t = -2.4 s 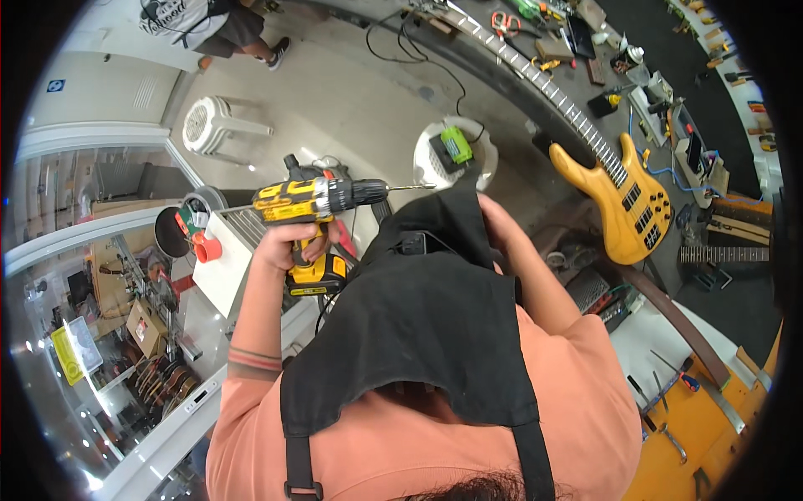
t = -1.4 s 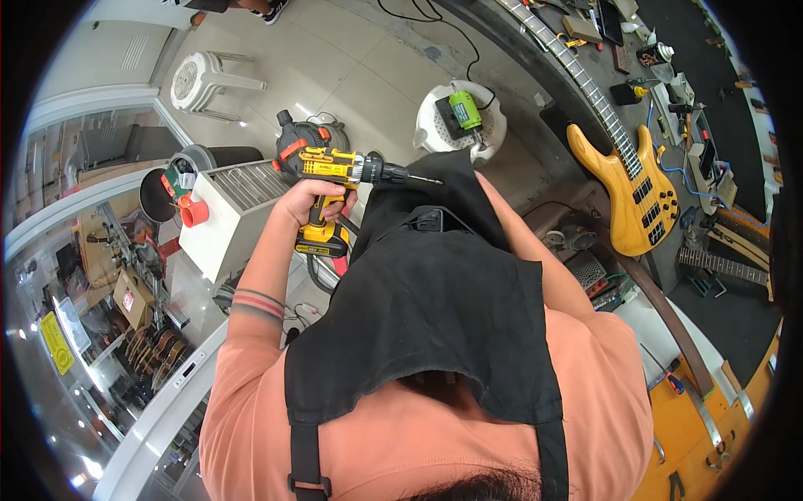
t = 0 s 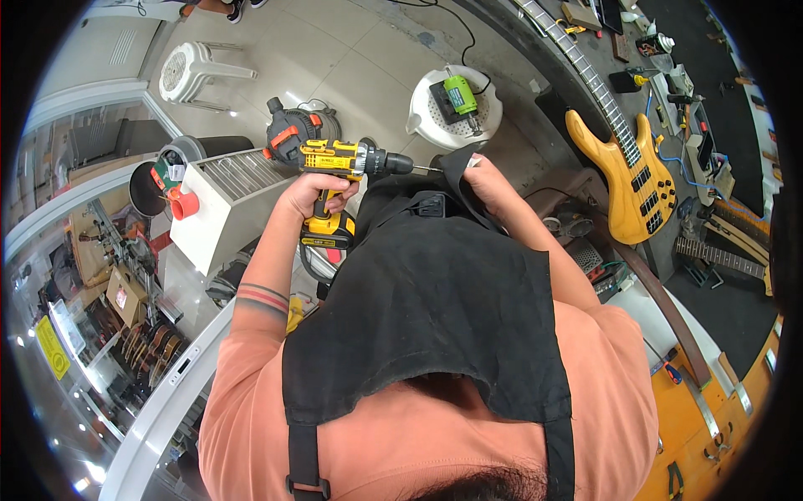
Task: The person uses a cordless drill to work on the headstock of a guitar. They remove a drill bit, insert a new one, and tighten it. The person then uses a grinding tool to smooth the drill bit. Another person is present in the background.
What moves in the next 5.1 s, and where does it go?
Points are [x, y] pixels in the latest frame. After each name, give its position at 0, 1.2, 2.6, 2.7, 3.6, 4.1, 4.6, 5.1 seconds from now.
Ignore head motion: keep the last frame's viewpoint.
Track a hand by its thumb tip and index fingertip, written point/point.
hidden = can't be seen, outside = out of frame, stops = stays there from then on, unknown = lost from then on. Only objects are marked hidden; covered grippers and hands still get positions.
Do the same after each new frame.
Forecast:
yellow and black cordless drill: [339, 167] [323, 155] outside outside outside outside outside outside
metal twist drill bit: [430, 169] [432, 137] outside outside outside outside outside outside
left hand: [346, 182]/[349, 190] [325, 176]/[344, 178] outside outside outside outside outside outside
right hand: [452, 167]/[444, 163] [489, 152]/[485, 147] outside outside outside outside outside [510, 34]/[510, 31]

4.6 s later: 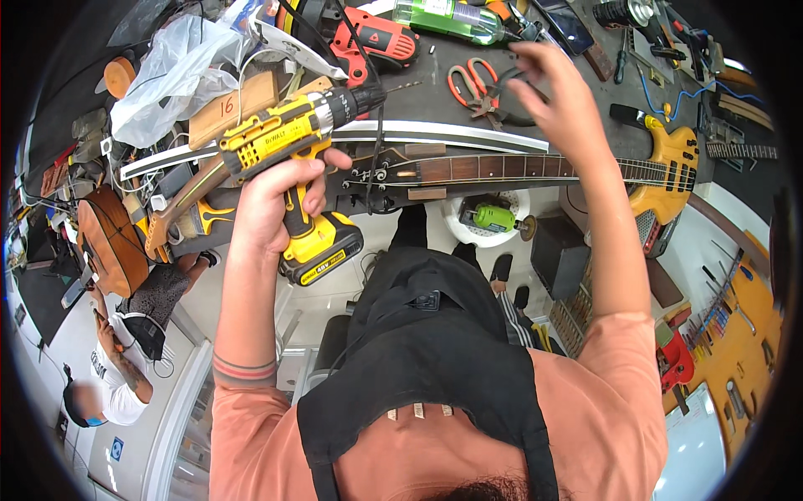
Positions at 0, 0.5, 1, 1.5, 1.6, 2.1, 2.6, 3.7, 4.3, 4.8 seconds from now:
yellow and black cordless drill: [289, 144] [355, 203] [591, 375] [617, 397] [616, 402] [602, 413] [600, 413] [594, 412] [583, 419] [575, 425]
metal twist drill bit: [403, 88] [526, 166] [670, 333] [672, 384] [668, 392] [644, 409] [640, 410] [637, 408] [630, 417] [620, 425]
left hand: [316, 164]/[337, 157] [384, 250]/[406, 204] [555, 396]/[625, 346] [601, 392]/[646, 387] [600, 397]/[644, 395] [590, 402]/[628, 413] [585, 403]/[623, 413] [580, 407]/[596, 411] [574, 410]/[593, 418] [567, 415]/[587, 426]
right hand: [516, 84]/[519, 56] [544, 252]/[537, 238] [520, 318]/[526, 294] [434, 351]/[430, 346] [430, 352]/[426, 347] [441, 335]/[441, 326] [439, 343]/[439, 335] [472, 346]/[468, 341] [545, 391]/[545, 375] [575, 431]/[579, 418]

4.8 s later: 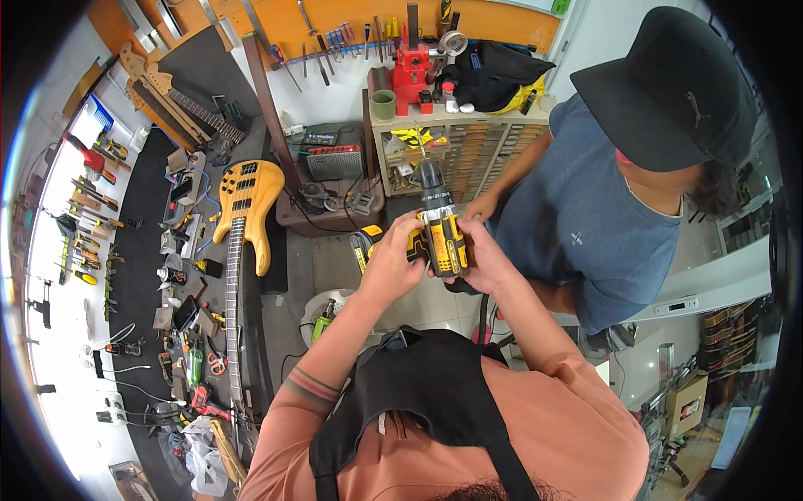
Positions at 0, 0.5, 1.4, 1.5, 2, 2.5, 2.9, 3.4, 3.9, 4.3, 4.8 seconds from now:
yellow and black cordless drill: [439, 232] [444, 232] [425, 235] [424, 236] [406, 248] [377, 270] [371, 270] [386, 241] [423, 215] [416, 212] [511, 176]
metal twist drill bit: [422, 145] [436, 144] [398, 155] [394, 157] [382, 162] [360, 159] [343, 157] [320, 155] [374, 143] [378, 138] [348, 109]
left hand: [421, 257]/[419, 222] [425, 254]/[425, 212] [402, 260]/[399, 226] [400, 261]/[397, 224] [397, 282]/[378, 225] [374, 276]/[339, 232] [362, 272]/[332, 233] [382, 262]/[349, 204] [410, 248]/[393, 186] [393, 247]/[390, 196] [347, 345]/[343, 319]
right hand: [460, 220]/[430, 231] [467, 221]/[437, 226] [443, 220]/[414, 230] [441, 220]/[412, 230] [421, 229]/[397, 227] [376, 264]/[360, 245] [370, 264]/[351, 240] [398, 274]/[391, 247] [433, 241]/[426, 222] [430, 231]/[421, 216] [437, 212]/[443, 198]

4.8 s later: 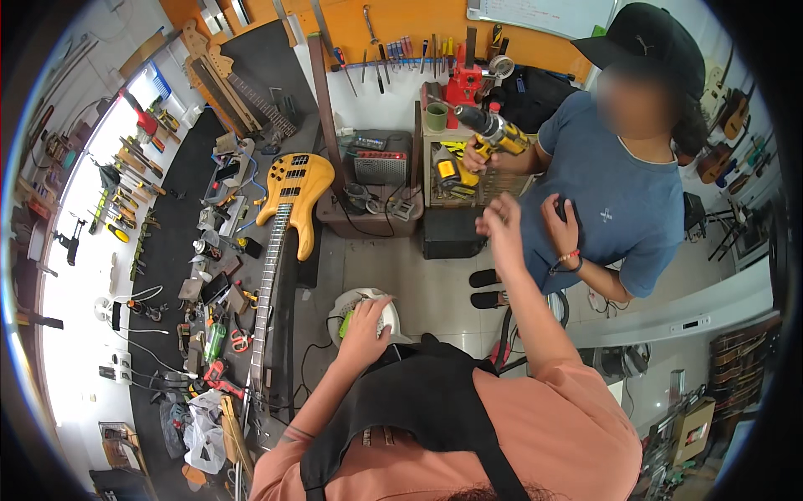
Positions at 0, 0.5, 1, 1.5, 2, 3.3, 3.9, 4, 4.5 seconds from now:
left hand: [387, 328]/[388, 302] [328, 423]/[327, 414] [325, 418]/[324, 409] [327, 423]/[327, 415] [328, 422]/[328, 413] [332, 419]/[331, 413] [339, 420]/[334, 411] [340, 429]/[335, 422] [271, 405]/[269, 399]
right hand: [487, 213]/[493, 203] [470, 411]/[476, 412] [403, 361]/[406, 355] [427, 396]/[434, 394] [423, 387]/[431, 387] [422, 390]/[431, 389] [431, 373]/[440, 374] [428, 365]/[437, 365] [421, 337]/[428, 337]

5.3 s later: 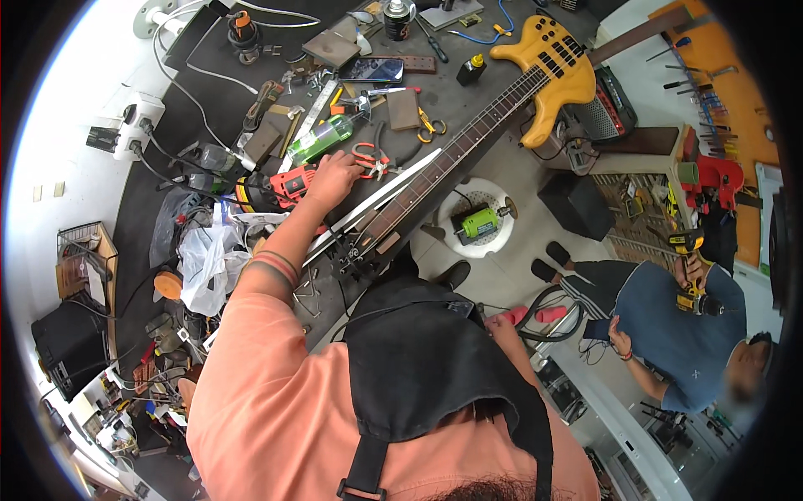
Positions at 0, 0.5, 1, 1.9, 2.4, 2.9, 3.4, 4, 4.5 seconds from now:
metal twist drill bit: hidden hidden hidden hidden [692, 251] [692, 251] [707, 276] [615, 262] [606, 306]
small metal cylinder piece: hidden hidden [407, 200] hidden hidden hidden hidden hidden [628, 385]
left hand: [353, 177]/[359, 172] [358, 182]/[356, 178] [405, 207]/[406, 206] [554, 302]/[550, 225] [574, 292]/[564, 242] [683, 284]/[687, 248] [718, 285]/[717, 273] [609, 293]/[616, 273] [601, 324]/[602, 318]
right hand: [486, 321]/[485, 323] [487, 318]/[487, 321] [492, 268]/[481, 268] [555, 303]/[524, 256] [543, 288]/[524, 272] [559, 341]/[551, 332] [583, 355]/[573, 348] [616, 356]/[610, 344] [628, 390]/[641, 372]

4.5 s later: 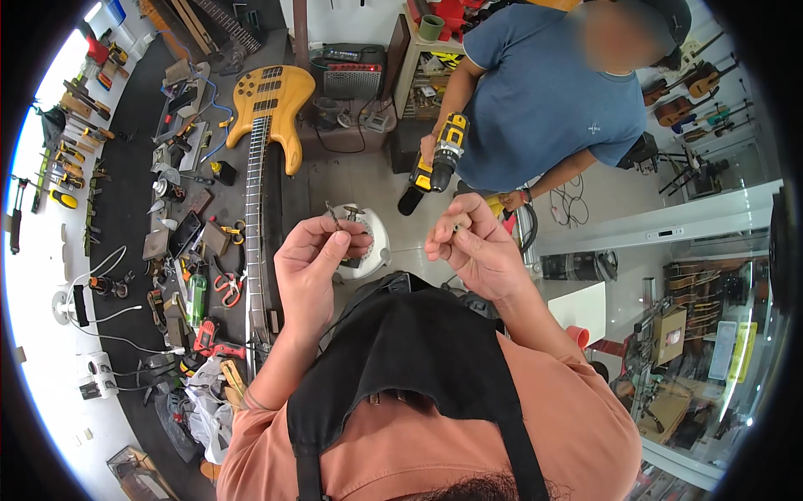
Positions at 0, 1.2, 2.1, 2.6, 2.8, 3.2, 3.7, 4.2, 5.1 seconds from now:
metal twist drill bit: [333, 217] [318, 310] [307, 343] [305, 401] [305, 416] [302, 413] [311, 413] [301, 414] [286, 402]
small metal cylinder piece: [457, 228] [374, 193] [301, 243] [290, 331] [289, 354] [287, 388] [290, 387] hidden hidden
left hand: [341, 232]/[344, 225] [324, 320]/[329, 317] [318, 352]/[323, 349] [312, 409]/[314, 406] [312, 416]/[314, 415] [309, 416]/[309, 415] [315, 414]/[314, 415] [310, 417]/[312, 414] [296, 403]/[298, 401]
right hand: [466, 231]/[450, 205] [383, 191]/[364, 188] [298, 236]/[305, 247] [294, 351]/[292, 352] [292, 388]/[290, 384] [291, 387]/[286, 384] [295, 387]/[285, 383] [291, 385]/[284, 379] [272, 301]/[270, 302]

